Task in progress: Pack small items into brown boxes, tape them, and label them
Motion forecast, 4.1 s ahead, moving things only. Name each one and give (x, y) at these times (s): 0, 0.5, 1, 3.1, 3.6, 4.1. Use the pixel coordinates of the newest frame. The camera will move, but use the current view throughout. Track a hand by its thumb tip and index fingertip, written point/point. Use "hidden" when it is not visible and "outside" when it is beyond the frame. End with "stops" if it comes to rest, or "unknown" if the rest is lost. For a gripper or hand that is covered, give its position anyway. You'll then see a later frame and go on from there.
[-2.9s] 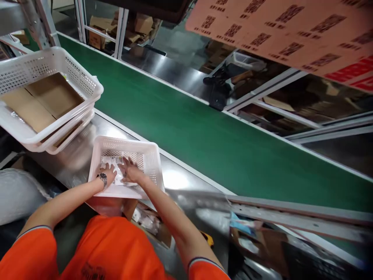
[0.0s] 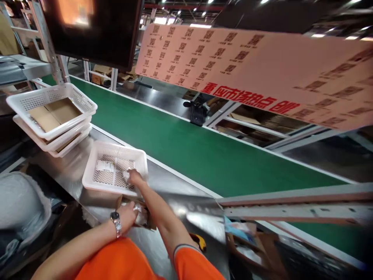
small brown cardboard box: hidden hidden (129, 211) (143, 229) (145, 227) (141, 226)
handful of small white packets: (127, 175) (147, 202) (135, 209) hidden hidden hidden
right hand: (125, 176)/(127, 173) (145, 206)/(142, 196) (131, 219)/(132, 200) (150, 230)/(157, 228) (153, 227)/(154, 226) (157, 234)/(157, 227)

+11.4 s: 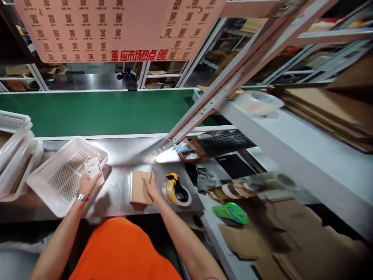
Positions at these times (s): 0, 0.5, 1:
white shipping label: (94, 170) (140, 195) (156, 209)
left hand: (98, 175)/(99, 174) (144, 195)/(142, 194) (158, 207)/(153, 208)

